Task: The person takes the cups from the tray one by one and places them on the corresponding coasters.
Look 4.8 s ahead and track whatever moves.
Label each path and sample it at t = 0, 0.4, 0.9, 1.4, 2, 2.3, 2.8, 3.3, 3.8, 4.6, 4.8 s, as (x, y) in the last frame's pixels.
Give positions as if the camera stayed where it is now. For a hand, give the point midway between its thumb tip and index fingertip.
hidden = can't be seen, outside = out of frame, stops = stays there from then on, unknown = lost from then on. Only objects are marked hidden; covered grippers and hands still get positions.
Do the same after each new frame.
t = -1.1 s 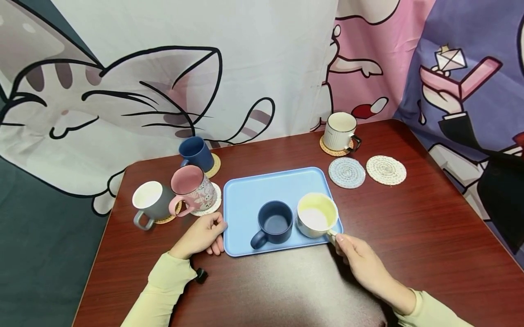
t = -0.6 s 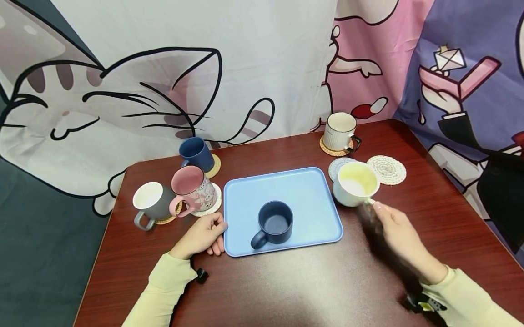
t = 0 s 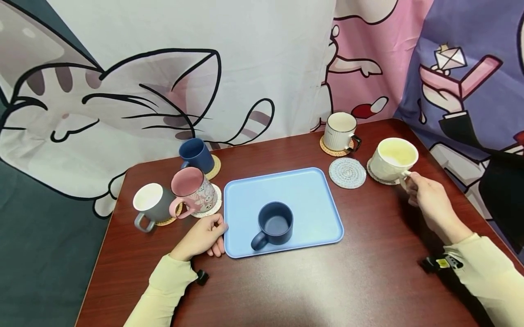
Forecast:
right hand: (411, 181) (418, 175) (419, 176) (417, 176) (426, 170) (424, 168) (372, 196) (307, 243) (268, 266) (251, 257) (254, 258)

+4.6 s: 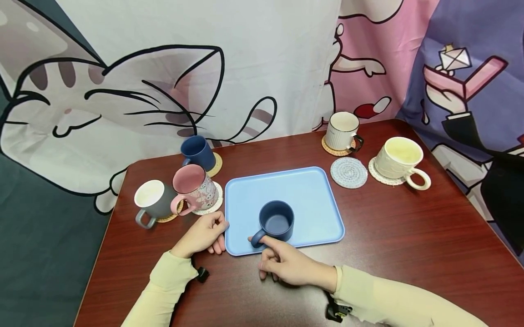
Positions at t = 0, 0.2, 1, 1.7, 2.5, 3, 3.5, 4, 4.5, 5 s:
wide dark blue mug: (277, 222) (277, 221) (287, 218) (293, 212) (309, 202) (338, 178) (355, 163) stops
right hand: (252, 255) (255, 257) (296, 253) (317, 232) (333, 218) (356, 191) (372, 177) (372, 177) (373, 177) (376, 177)

